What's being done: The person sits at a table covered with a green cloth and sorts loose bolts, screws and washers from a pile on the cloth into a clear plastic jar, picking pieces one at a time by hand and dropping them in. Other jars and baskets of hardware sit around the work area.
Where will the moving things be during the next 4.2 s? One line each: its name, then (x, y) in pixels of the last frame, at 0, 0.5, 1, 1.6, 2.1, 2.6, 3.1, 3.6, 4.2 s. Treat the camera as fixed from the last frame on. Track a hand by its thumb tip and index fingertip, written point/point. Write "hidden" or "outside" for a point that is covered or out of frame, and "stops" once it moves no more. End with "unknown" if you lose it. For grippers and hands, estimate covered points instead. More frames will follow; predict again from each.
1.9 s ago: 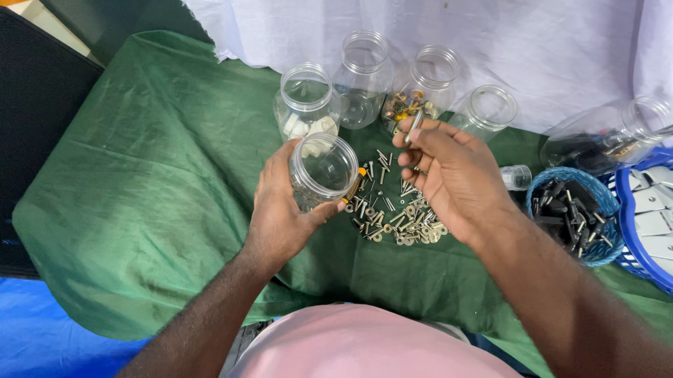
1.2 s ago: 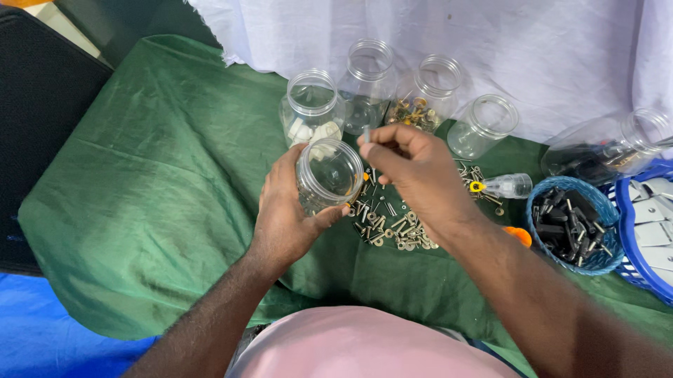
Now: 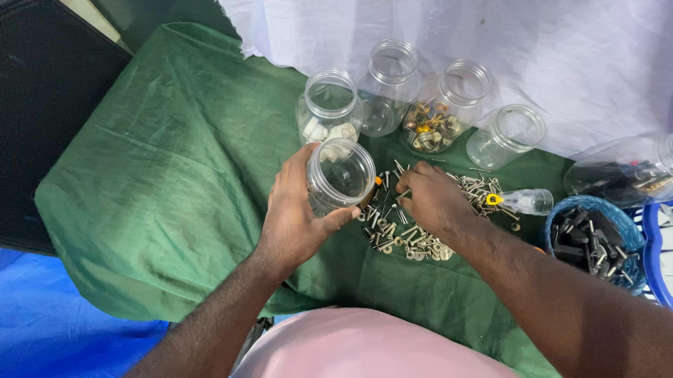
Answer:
silver bolt: (404, 193) (420, 178) (424, 141) (358, 154) hidden hidden hidden hidden hidden
silver bolt: hidden hidden hidden hidden hidden hidden (406, 179) (415, 141) hidden
right hand: (404, 207)/(405, 191) (414, 186)/(410, 173) (437, 132)/(426, 129) (370, 154)/(362, 143) (402, 170)/(395, 158) (392, 190)/(394, 177) (409, 175)/(411, 168) (423, 147)/(430, 128) (372, 165)/(373, 145)

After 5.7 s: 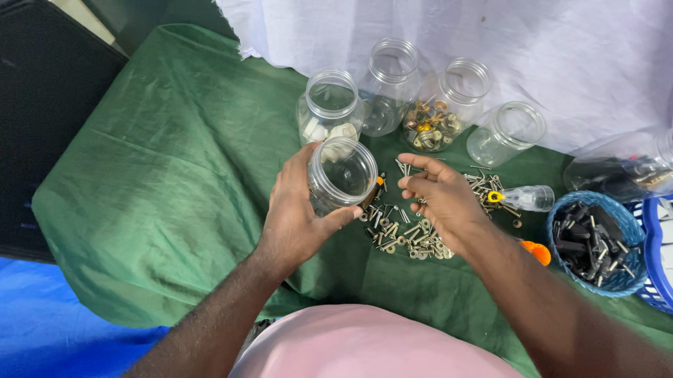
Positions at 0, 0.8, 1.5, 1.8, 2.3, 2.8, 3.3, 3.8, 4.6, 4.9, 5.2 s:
small silver screw: (416, 174) (372, 153) hidden hidden hidden hidden hidden hidden hidden hidden hidden
small silver screw: hidden hidden hidden hidden (401, 192) (416, 151) (349, 154) hidden hidden hidden hidden
thin tool with orange cap: (373, 191) (373, 191) (373, 191) (358, 185) (352, 179) stops
right hand: (403, 184)/(400, 161) (367, 156)/(378, 147) (393, 200)/(387, 190) (384, 207)/(378, 189) (404, 193)/(406, 187) (422, 158)/(413, 144) (355, 155)/(361, 154) (387, 173)/(384, 168) (405, 198)/(403, 186) (418, 201)/(417, 187) (405, 204)/(399, 189)

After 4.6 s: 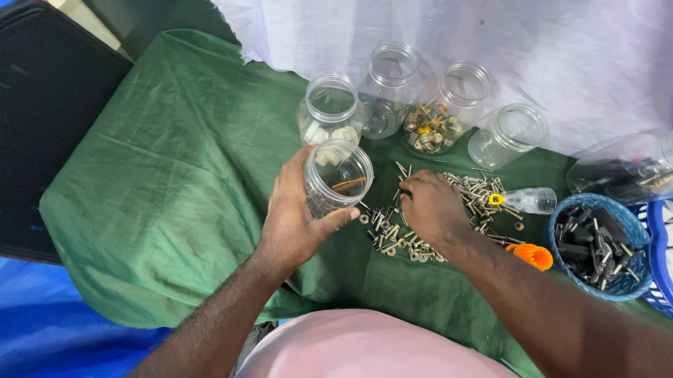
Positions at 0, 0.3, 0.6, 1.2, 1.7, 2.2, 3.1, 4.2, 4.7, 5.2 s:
clear plastic jar: (336, 181) (339, 180) (341, 182) (345, 182) (360, 186) (356, 185) (350, 180) stops
small silver screw: hidden hidden hidden (446, 189) (385, 170) hidden hidden hidden hidden hidden
silver bolt: hidden hidden hidden hidden hidden hidden hidden hidden (384, 221) (415, 169)
left hand: (356, 216)/(311, 145) (357, 218)/(313, 145) (359, 219)/(316, 146) (361, 219)/(321, 146) (371, 222)/(339, 146) (368, 221)/(333, 146) (366, 216)/(325, 143) stops
right hand: (406, 199)/(405, 188) (419, 203)/(418, 189) (406, 206)/(399, 191) (445, 191)/(441, 184) (389, 163)/(389, 162) (429, 176)/(429, 172) (423, 170)/(424, 163) (385, 225)/(387, 200) (388, 224)/(397, 215) (423, 178)/(435, 153)

